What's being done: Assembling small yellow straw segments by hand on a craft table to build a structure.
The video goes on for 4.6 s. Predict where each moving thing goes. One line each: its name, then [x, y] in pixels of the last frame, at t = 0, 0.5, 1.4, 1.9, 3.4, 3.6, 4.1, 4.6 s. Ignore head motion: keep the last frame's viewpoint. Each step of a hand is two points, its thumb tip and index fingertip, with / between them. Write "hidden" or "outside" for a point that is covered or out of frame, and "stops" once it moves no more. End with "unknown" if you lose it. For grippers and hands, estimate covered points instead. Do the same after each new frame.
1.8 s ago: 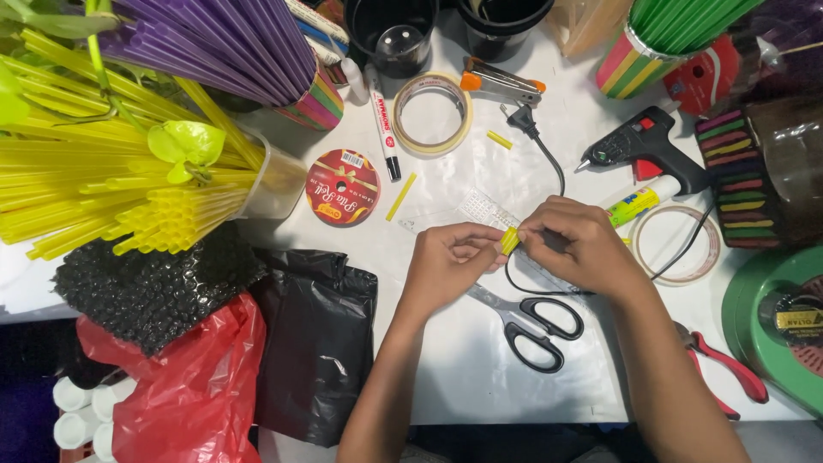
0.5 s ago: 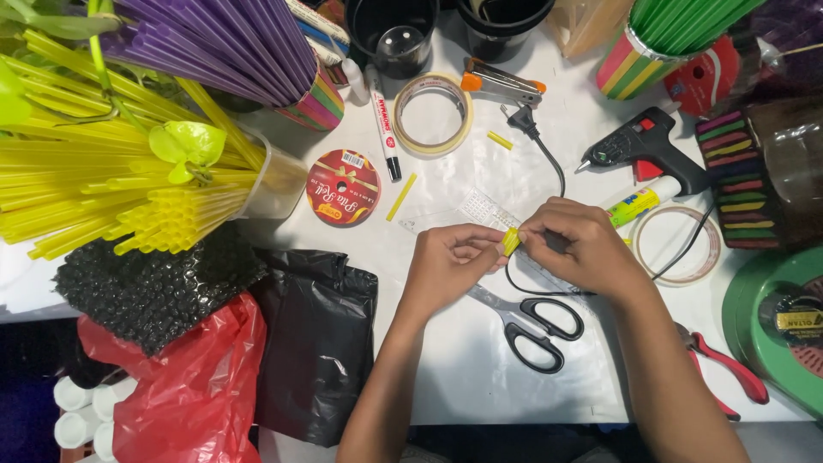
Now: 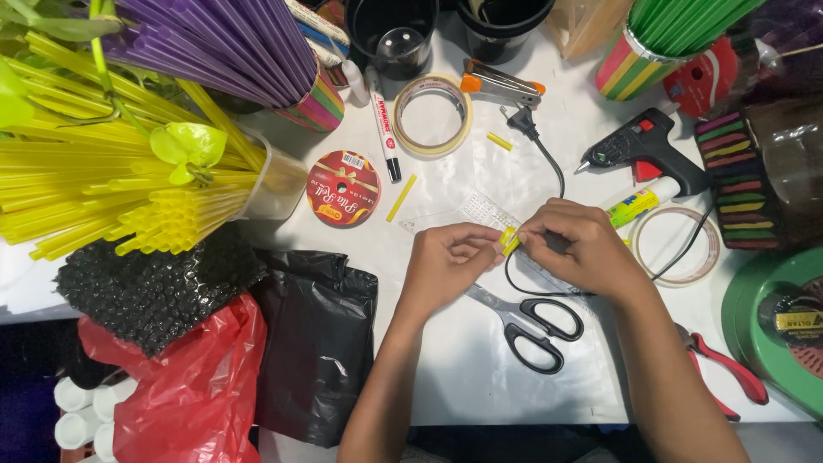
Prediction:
short yellow straw segment: [505, 238] [492, 239] [476, 230] [472, 225] [493, 224] hidden hidden hidden
short yellow straw segment: [512, 244] [505, 231] [494, 224] hidden [499, 223] [502, 225] stops
left hand: [493, 254]/[502, 240] [510, 236]/[505, 220] [488, 224]/[486, 222] [486, 217]/[486, 215] [486, 219]/[494, 217] [493, 224]/[500, 219] [499, 228]/[509, 220] [497, 229]/[501, 220]
right hand: [518, 237]/[522, 244] [513, 232]/[507, 234] [507, 224]/[485, 220] [501, 234]/[481, 222] [504, 227]/[500, 210] [505, 227]/[507, 217] [514, 222]/[511, 226] [512, 222]/[511, 223]

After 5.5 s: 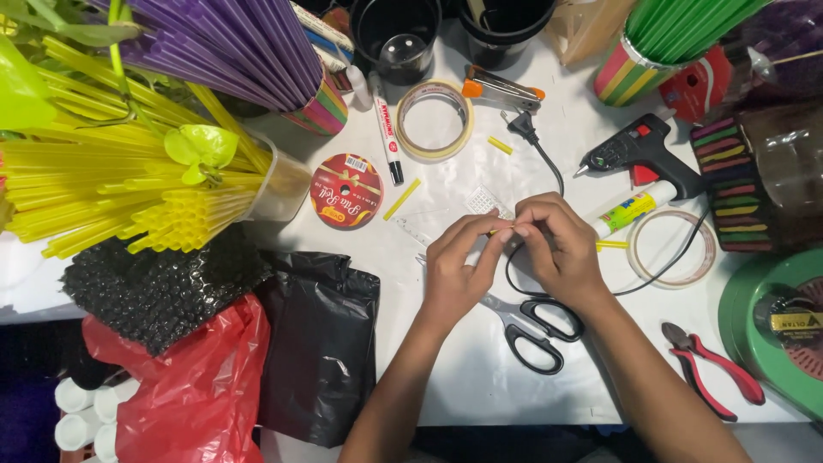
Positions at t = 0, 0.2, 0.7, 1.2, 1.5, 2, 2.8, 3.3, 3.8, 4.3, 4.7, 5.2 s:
left hand: [506, 232]/[509, 221] [501, 230]/[505, 224] [504, 230]/[511, 227] [503, 229]/[505, 227] [498, 227]/[500, 227] [504, 230]/[509, 228] [500, 232]/[505, 233] [506, 236]/[510, 237] [509, 238]/[513, 239] [500, 229]/[503, 230] stops
right hand: [520, 219]/[518, 223] [517, 221]/[517, 224] [518, 221]/[518, 224] [517, 222]/[516, 230] [525, 217]/[515, 222] [518, 219]/[516, 228] [515, 226]/[509, 234] [515, 224]/[514, 241] [513, 229]/[518, 247] [533, 214]/[530, 221] [511, 227]/[509, 231] [514, 226]/[512, 228]

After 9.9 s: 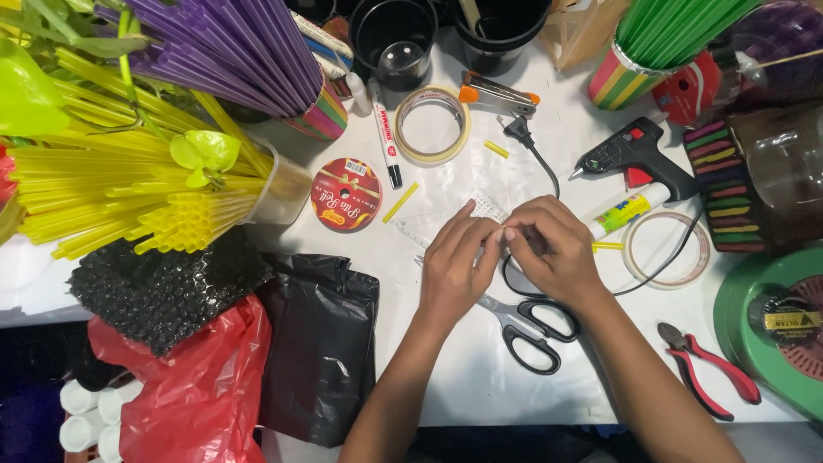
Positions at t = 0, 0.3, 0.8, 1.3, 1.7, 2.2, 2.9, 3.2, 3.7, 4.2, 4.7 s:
short yellow straw segment: hidden hidden hidden [499, 226] [497, 220] [516, 196] [501, 228] stops
left hand: [503, 232]/[503, 226] [501, 230]/[501, 224] [502, 229]/[500, 223] [499, 227]/[497, 222] [493, 226]/[495, 214] [482, 230]/[492, 214] [493, 232]/[489, 206] stops
right hand: [505, 225]/[505, 227] [506, 224]/[504, 223] [506, 225]/[503, 224] [507, 222]/[506, 221] [500, 224]/[499, 214] [528, 197]/[530, 188] [514, 216]/[506, 212] [513, 216]/[505, 214] [510, 218]/[505, 206] stops

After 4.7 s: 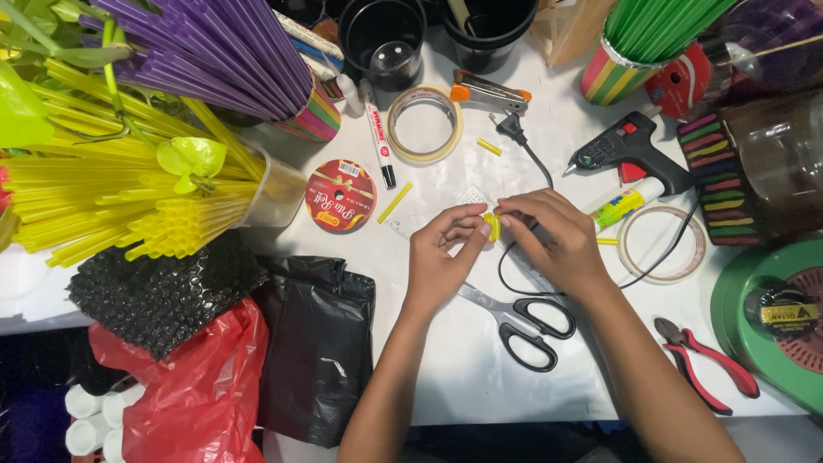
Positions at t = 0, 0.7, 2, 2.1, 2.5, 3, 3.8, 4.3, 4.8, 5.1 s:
short yellow straw segment: [489, 225] hidden hidden hidden hidden [450, 220] stops
short yellow straw segment: [495, 228] [494, 227] [472, 215] stops
short slit yellow straw segment: [489, 147] [489, 147] [504, 177] [504, 198] [504, 221] [505, 216] [515, 221] [519, 236] [515, 224] [507, 228]
left hand: [489, 230]/[486, 207] [475, 217]/[475, 196] [455, 224]/[460, 208] [461, 219]/[466, 200] [496, 231]/[496, 227] [498, 232]/[497, 230] [506, 237]/[513, 244] [516, 244]/[518, 252] [502, 232]/[509, 239] [503, 232]/[506, 242]
right hand: [502, 215]/[496, 204] [502, 215]/[495, 209] [506, 186]/[501, 174] [499, 207]/[496, 195] [502, 223]/[500, 218] [502, 232]/[503, 218] [512, 221]/[508, 234] [525, 210]/[526, 243] [510, 222]/[508, 225] [508, 221]/[507, 219]

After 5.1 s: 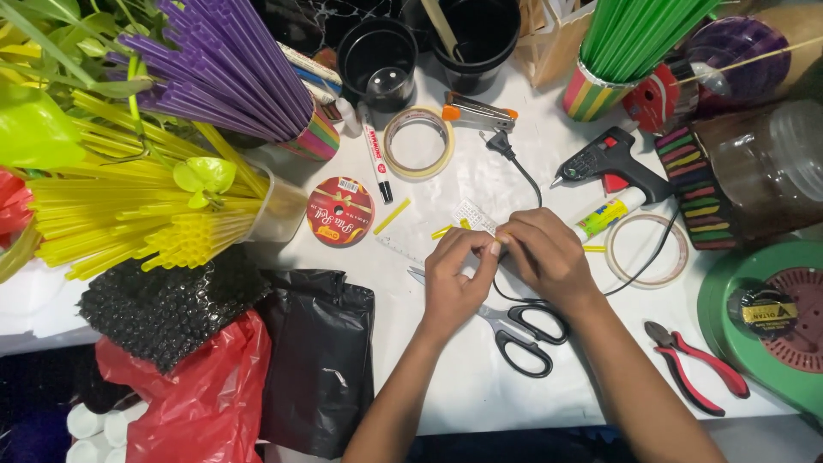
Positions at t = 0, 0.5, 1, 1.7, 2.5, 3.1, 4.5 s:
left hand: [494, 242]/[497, 251] [497, 242]/[503, 243] [489, 247]/[492, 247] [481, 243]/[486, 244] [485, 246]/[490, 247] [480, 240]/[488, 244] [461, 234]/[468, 219]
right hand: [498, 231]/[498, 229] [500, 232]/[499, 238] [491, 246]/[490, 247] [490, 232]/[485, 230] [493, 234]/[487, 236] [520, 224]/[503, 217] [512, 226]/[515, 226]

